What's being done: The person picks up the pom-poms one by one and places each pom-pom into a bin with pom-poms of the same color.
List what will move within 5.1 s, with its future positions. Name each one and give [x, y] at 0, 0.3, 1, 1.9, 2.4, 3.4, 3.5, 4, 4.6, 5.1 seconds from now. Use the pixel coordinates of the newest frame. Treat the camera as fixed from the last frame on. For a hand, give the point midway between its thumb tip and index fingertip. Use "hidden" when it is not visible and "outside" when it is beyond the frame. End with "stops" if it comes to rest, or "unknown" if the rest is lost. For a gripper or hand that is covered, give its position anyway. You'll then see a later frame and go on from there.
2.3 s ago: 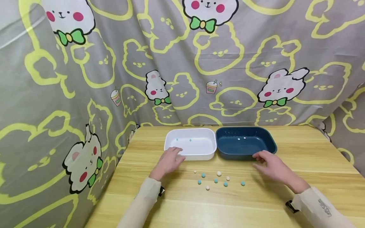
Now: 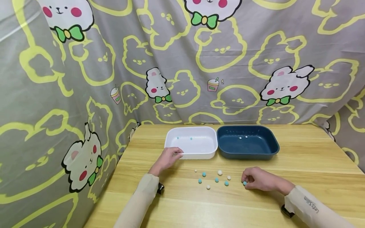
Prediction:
blue pom-pom: [245, 183] [244, 181] [240, 170] [227, 152] [223, 146] [211, 141] [210, 141] [208, 138] [193, 146] [193, 146]
right hand: [245, 186] [245, 186] [240, 173] [228, 154] [223, 148] [211, 143] [210, 143] [209, 139] [209, 138] [214, 142]

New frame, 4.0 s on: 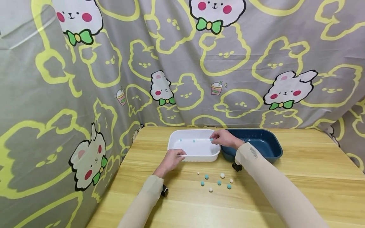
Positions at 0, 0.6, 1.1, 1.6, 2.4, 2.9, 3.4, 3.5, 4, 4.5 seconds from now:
blue pom-pom: [212, 140] [196, 148] stops
right hand: [212, 141] [212, 140] [217, 145] [227, 156] [233, 182] [232, 189] [230, 190] [230, 190] [230, 190] [232, 186]

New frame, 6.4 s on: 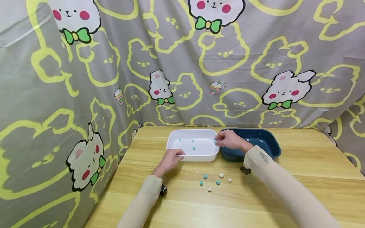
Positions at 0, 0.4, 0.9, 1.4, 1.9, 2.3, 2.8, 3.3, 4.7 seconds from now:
blue pom-pom: [216, 141] [213, 139] [210, 137] [208, 148] stops
right hand: [216, 143] [213, 141] [210, 139] [210, 137] [215, 143] [218, 155] [222, 170] [221, 182] [219, 186]

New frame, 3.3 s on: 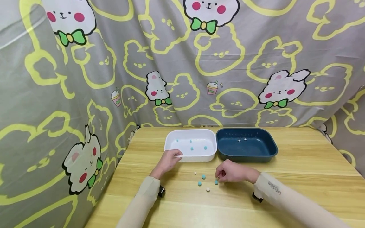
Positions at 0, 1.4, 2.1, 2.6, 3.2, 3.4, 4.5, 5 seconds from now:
blue pom-pom: [216, 182] [216, 182] [217, 176] [220, 169] [220, 160] [219, 156] [212, 145] [211, 142]
right hand: [219, 182] [217, 185] [218, 179] [220, 172] [220, 163] [219, 160] [212, 148] [212, 144]

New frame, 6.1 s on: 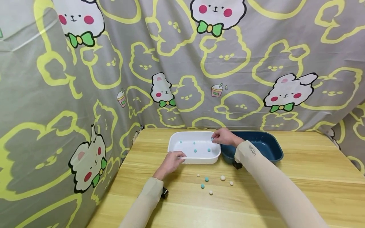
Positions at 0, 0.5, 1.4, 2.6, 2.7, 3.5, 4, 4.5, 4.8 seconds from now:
blue pom-pom: [213, 139] [212, 140] [207, 144] stops
right hand: [213, 141] [213, 142] [213, 142] [212, 168] [212, 169] [209, 179] [208, 181] stops

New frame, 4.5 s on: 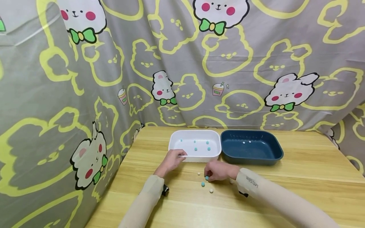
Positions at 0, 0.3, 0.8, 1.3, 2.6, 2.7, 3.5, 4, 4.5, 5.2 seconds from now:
blue pom-pom: [207, 178] [207, 178] [208, 177] [210, 174] [216, 157] [216, 155] [214, 144] [212, 141] [209, 140] [207, 140]
right hand: [208, 181] [208, 181] [209, 180] [210, 177] [216, 160] [217, 158] [214, 147] [212, 144] [210, 142] [207, 143]

